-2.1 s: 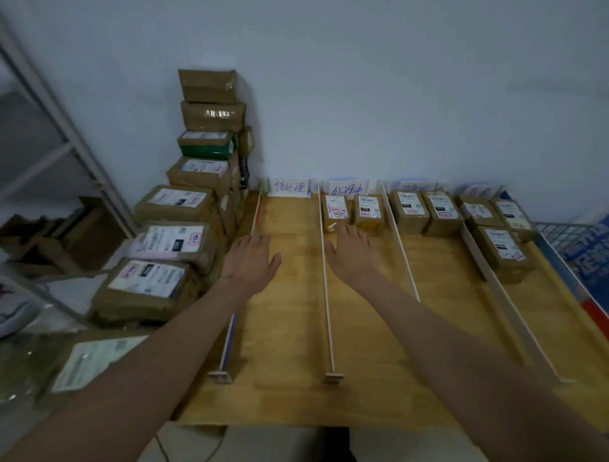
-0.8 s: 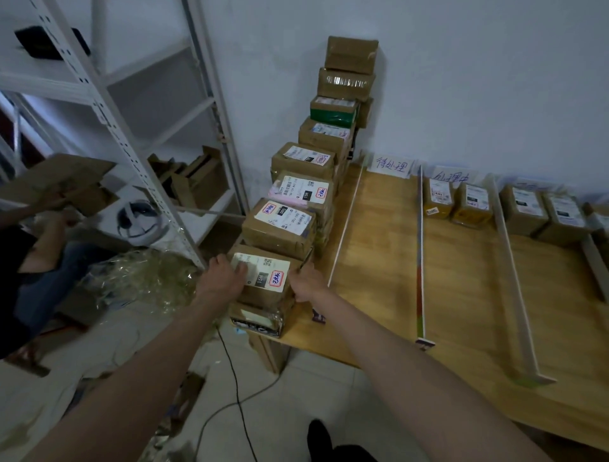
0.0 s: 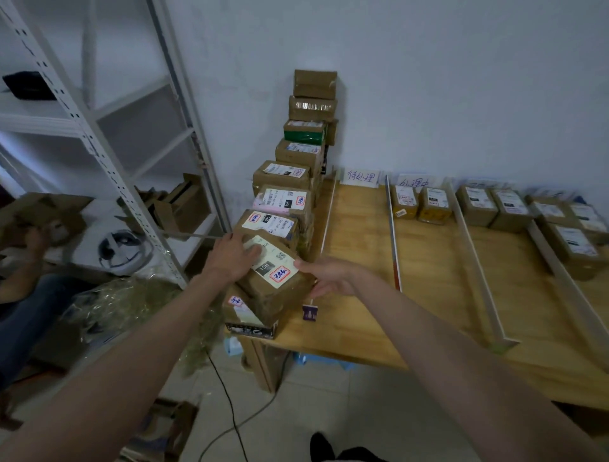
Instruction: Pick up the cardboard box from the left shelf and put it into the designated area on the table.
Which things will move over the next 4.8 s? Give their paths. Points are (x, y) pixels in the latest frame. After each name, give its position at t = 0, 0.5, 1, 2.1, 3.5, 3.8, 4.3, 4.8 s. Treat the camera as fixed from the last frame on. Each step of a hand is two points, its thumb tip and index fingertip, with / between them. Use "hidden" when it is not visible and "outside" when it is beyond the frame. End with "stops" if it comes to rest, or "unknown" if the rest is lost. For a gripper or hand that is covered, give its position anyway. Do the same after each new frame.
cardboard box with pale yellow label: (270, 271) (363, 291) (491, 291) (547, 256) (487, 233) stops
left hand: (260, 245)/(247, 235) (326, 252)/(314, 250) (429, 275)/(413, 259) (504, 253)/(484, 243) (467, 243)/(452, 237) (456, 241)/(440, 234) (394, 250)/(375, 242) (293, 237)/(279, 230)
right hand: (293, 264)/(297, 273) (388, 289)/(388, 299) (520, 299)/(515, 313) (571, 258)/(565, 274) (518, 234)/(518, 233) (511, 235)/(510, 222) (461, 241)/(458, 225) (361, 227)/(364, 216)

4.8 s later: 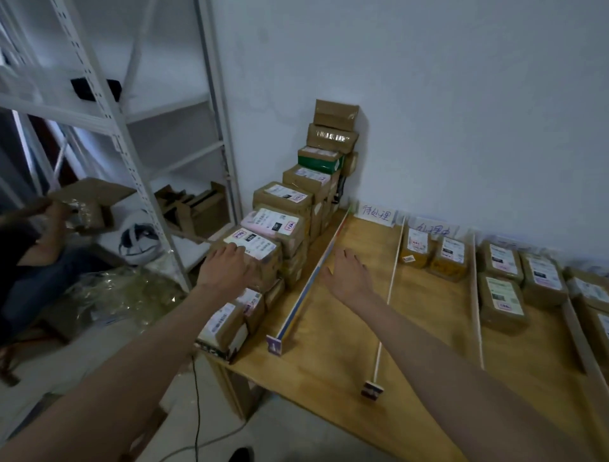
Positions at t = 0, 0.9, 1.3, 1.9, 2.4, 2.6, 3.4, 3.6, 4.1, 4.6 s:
cardboard box with white 060 label: (250, 251) (254, 255) (251, 254) (254, 271) (291, 261) (309, 258) (363, 250) (372, 240) (382, 232) (384, 234)
left hand: (252, 260)/(243, 250) (227, 238)/(225, 238) (224, 241)/(220, 236) (243, 236)/(243, 255) (273, 229)/(276, 253) (289, 228)/(292, 257) (354, 235)/(352, 251) (365, 229)/(362, 244) (375, 223)/(375, 233) (380, 226)/(372, 233)
right hand: (325, 263)/(334, 253) (262, 253)/(268, 257) (255, 249)/(263, 252) (269, 258)/(276, 251) (304, 238)/(323, 256) (315, 243)/(324, 262) (391, 245)/(401, 253) (412, 242)/(419, 244) (429, 238)/(434, 237) (431, 240)/(436, 239)

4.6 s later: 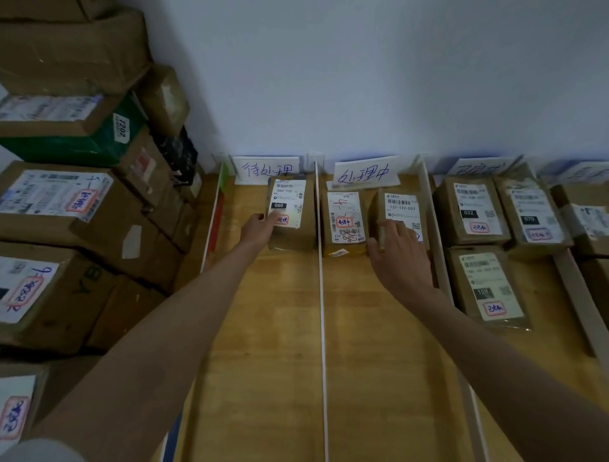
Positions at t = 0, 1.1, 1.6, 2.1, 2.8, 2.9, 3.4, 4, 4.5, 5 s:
cardboard box with pink-edged label: (24, 405) (24, 405) (24, 405) (24, 405) (2, 404) outside outside outside outside outside
left hand: (279, 209)/(272, 219) (282, 260)/(259, 229) (201, 366)/(170, 307) outside outside outside outside outside outside outside
right hand: (372, 236)/(380, 225) (365, 260)/(371, 235) (298, 353)/(320, 301) outside/(88, 458) (3, 430)/(46, 395) outside/(34, 401) outside outside outside outside

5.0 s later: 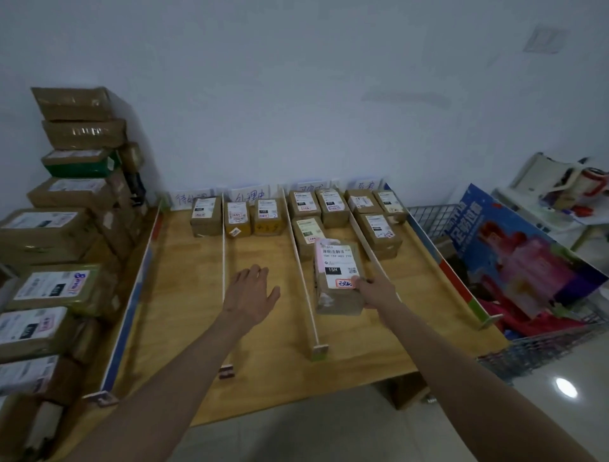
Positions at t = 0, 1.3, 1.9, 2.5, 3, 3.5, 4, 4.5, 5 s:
cardboard box with pink-edged label: (338, 275) (343, 236) stops
left hand: (279, 284)/(267, 268) (309, 223)/(300, 214) (305, 227)/(294, 219) (301, 244)/(287, 232) (225, 294)/(204, 280) (67, 350)/(45, 340) outside outside outside
right hand: (353, 277)/(356, 287) (353, 233)/(356, 238) (349, 222)/(352, 220) (347, 232)/(346, 220) (281, 264)/(280, 250) (159, 302)/(162, 285) (50, 368)/(67, 351) (0, 404)/(23, 385) (6, 379)/(11, 372)

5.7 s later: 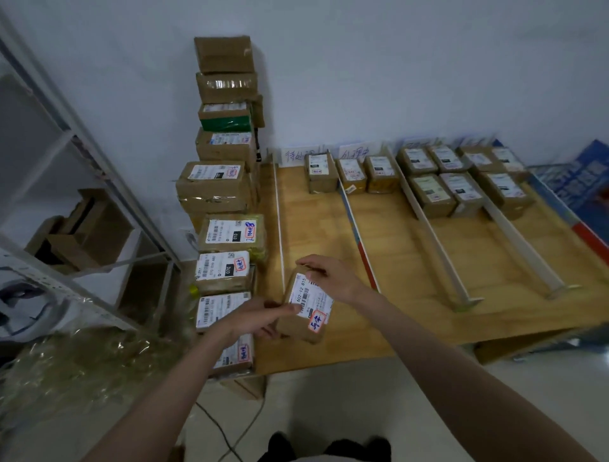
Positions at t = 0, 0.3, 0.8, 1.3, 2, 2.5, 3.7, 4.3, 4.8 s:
small cardboard box with barcode label and red sticker: (306, 305) (334, 282) (440, 260) (543, 250) (582, 212) (593, 197) (538, 188) (544, 188) (544, 188)
left hand: (300, 303)/(292, 310) (333, 276)/(322, 295) (441, 253)/(423, 277) (550, 241)/(521, 260) (588, 207)/(569, 219) (602, 191)/(574, 207) (541, 188)/(527, 191) (568, 160)/(547, 158) (517, 203)/(488, 200)
right hand: (310, 272)/(299, 262) (370, 254)/(371, 244) (508, 266)/(509, 253) outside outside outside outside/(601, 181) (605, 152)/(595, 148) (562, 177)/(546, 167)

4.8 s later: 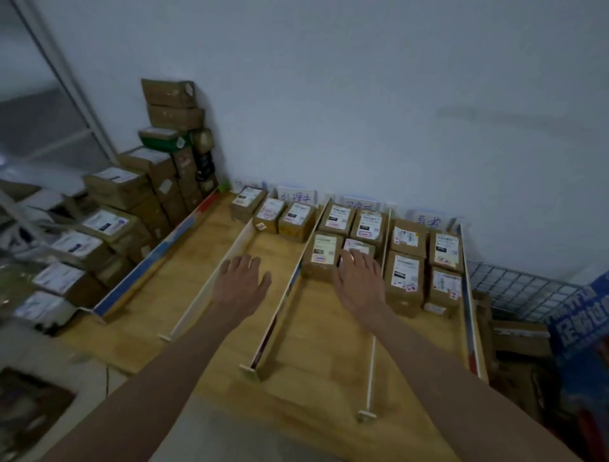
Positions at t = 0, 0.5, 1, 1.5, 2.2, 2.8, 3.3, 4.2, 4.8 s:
yellow-taped box with 010 label: (111, 228) (111, 228) (111, 228) (111, 228) (110, 229) (98, 218) (86, 209) (167, 227) (202, 192)
left hand: (267, 274)/(255, 263) (140, 286)/(131, 276) (61, 260)/(57, 257) (62, 231)/(58, 226) (84, 218)/(84, 223) (68, 209)/(72, 212) (53, 187)/(59, 185) (127, 202)/(134, 201) (164, 200)/(167, 192)
right hand: (336, 265)/(342, 251) (204, 271)/(212, 256) (132, 250)/(141, 239) (111, 233)/(125, 225) (116, 230)/(122, 228) (108, 217)/(114, 217) (86, 201)/(119, 198) (157, 227)/(165, 240) (202, 191)/(202, 199)

